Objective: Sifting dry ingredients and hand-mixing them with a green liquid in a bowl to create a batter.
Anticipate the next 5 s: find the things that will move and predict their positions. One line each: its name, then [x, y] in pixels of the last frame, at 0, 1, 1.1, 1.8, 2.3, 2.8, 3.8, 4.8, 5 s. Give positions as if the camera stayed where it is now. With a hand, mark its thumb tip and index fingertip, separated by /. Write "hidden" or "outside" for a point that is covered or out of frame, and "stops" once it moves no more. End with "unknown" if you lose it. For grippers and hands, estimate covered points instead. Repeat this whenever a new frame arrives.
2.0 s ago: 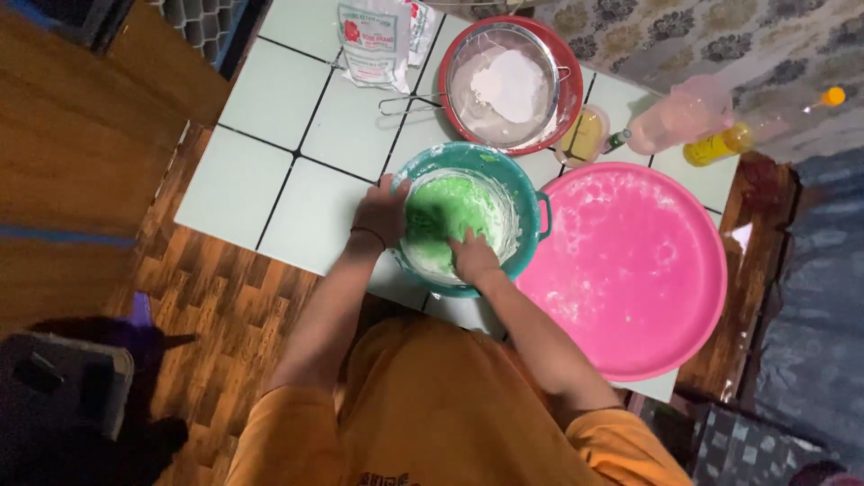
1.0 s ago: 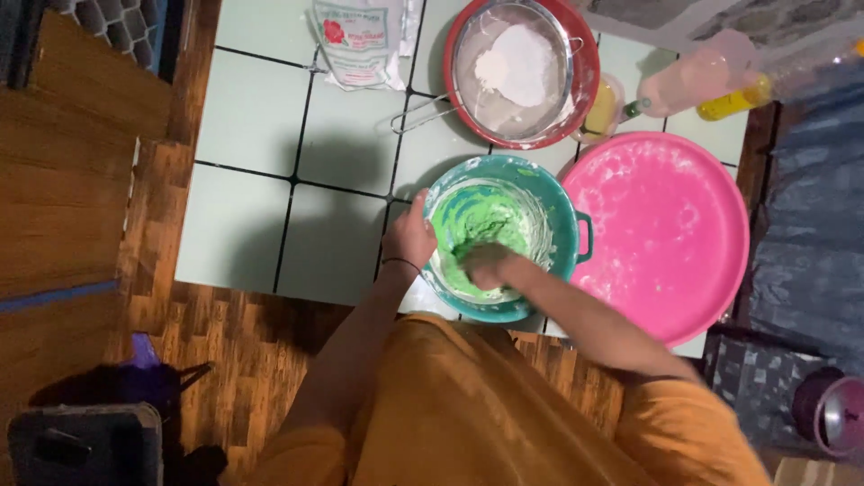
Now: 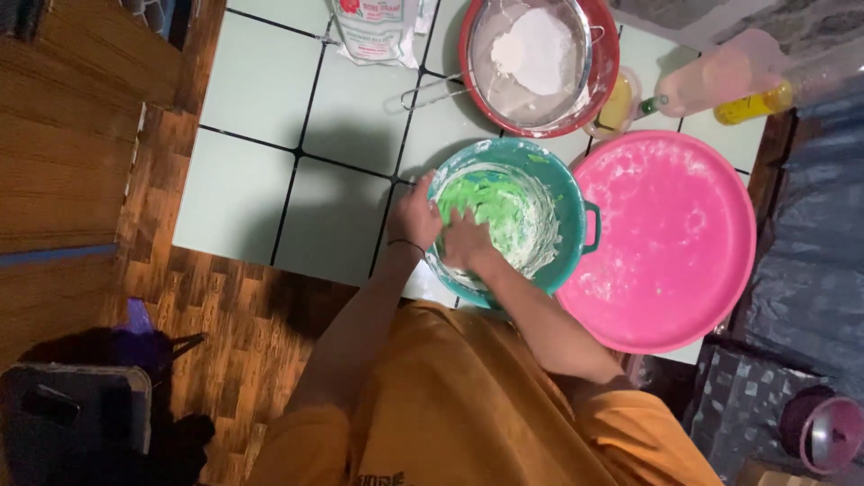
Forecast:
right hand: [444, 257]/[440, 227] [462, 215]/[483, 178] [459, 243]/[470, 202] [537, 271]/[546, 253] [463, 271]/[472, 277] [508, 175]/[503, 184] [481, 201]/[498, 182] [476, 228]/[477, 203] [471, 275]/[475, 236]

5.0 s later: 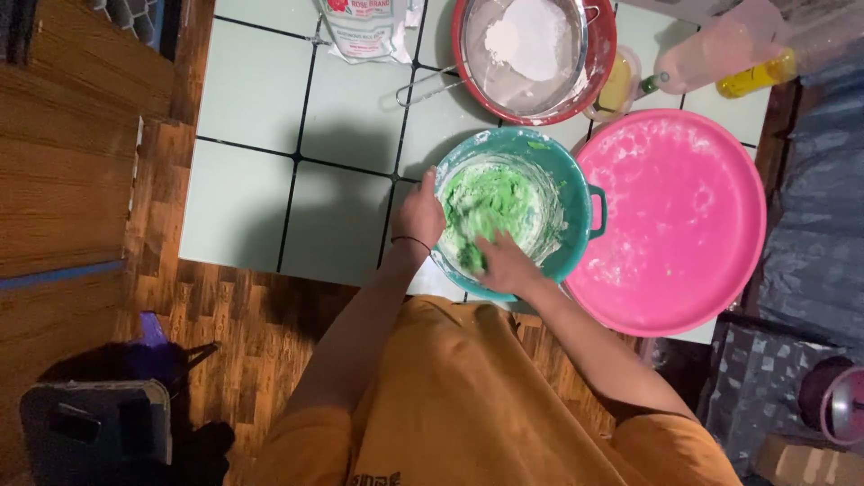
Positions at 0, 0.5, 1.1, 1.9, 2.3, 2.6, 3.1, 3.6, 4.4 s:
right hand: [477, 271]/[479, 231] [470, 241]/[468, 210] [463, 249]/[452, 224] [494, 198]/[501, 175] [498, 240]/[493, 208] [459, 237]/[454, 202] [494, 253]/[508, 201] [503, 200]/[517, 166] [519, 228]/[516, 196]

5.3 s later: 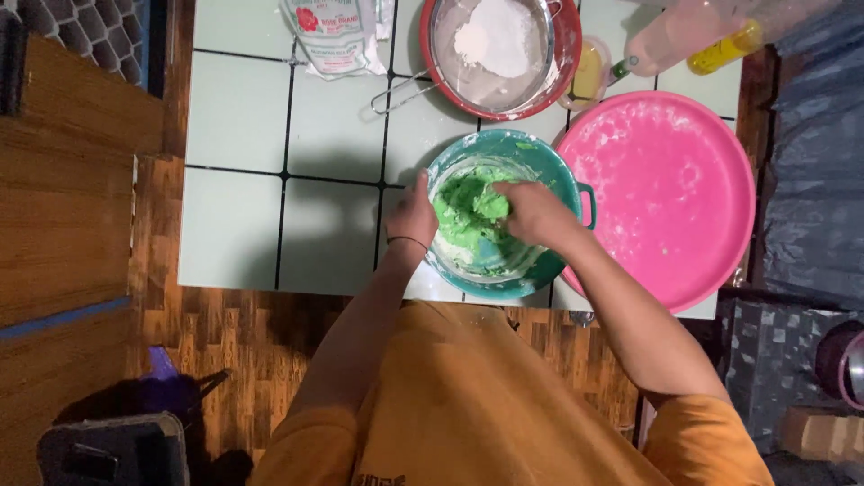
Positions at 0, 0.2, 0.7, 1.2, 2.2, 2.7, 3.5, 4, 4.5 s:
green dough: [475, 211] [493, 194] [473, 207] [476, 201] [469, 217] [474, 218] [472, 210] [487, 212] [472, 212]
right hand: [503, 217]/[489, 185] [520, 210]/[514, 159] [475, 242]/[474, 209] [444, 227]/[443, 190] [467, 216]/[478, 189] [501, 260]/[485, 233] [441, 221]/[450, 189] [513, 253]/[506, 219] [456, 208]/[466, 186]

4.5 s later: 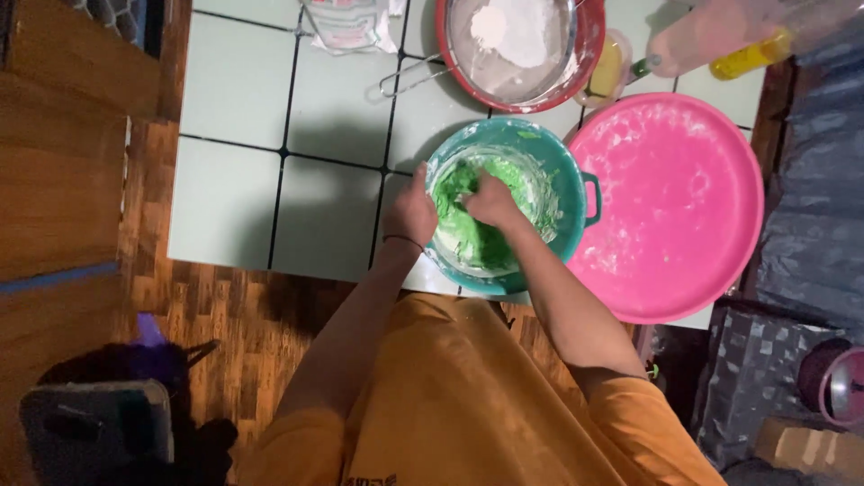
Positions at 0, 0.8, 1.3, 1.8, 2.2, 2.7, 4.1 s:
right hand: [460, 204]/[472, 182] [466, 255]/[485, 217] [454, 212]/[457, 194] [487, 242]/[491, 234] [482, 237]/[489, 196] [483, 224]/[491, 186] [493, 246]/[511, 200]

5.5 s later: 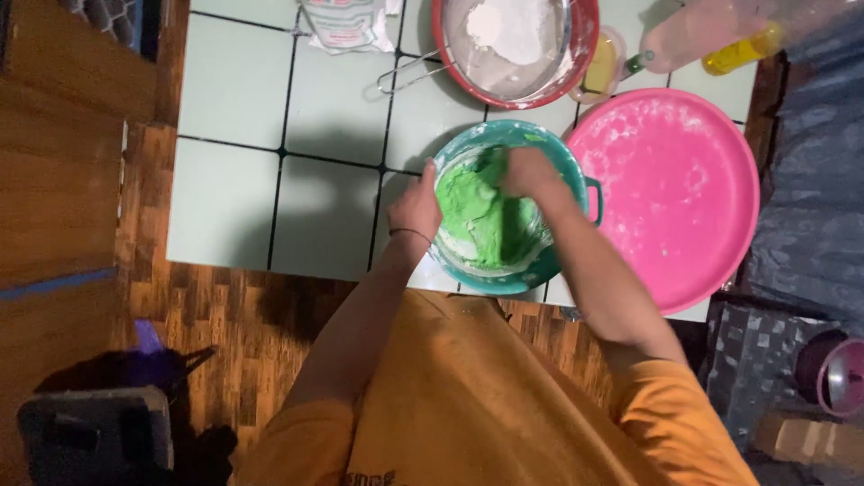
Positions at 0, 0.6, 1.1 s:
right hand: [498, 189]/[503, 172] [501, 230]/[518, 209] [479, 207]/[473, 175]

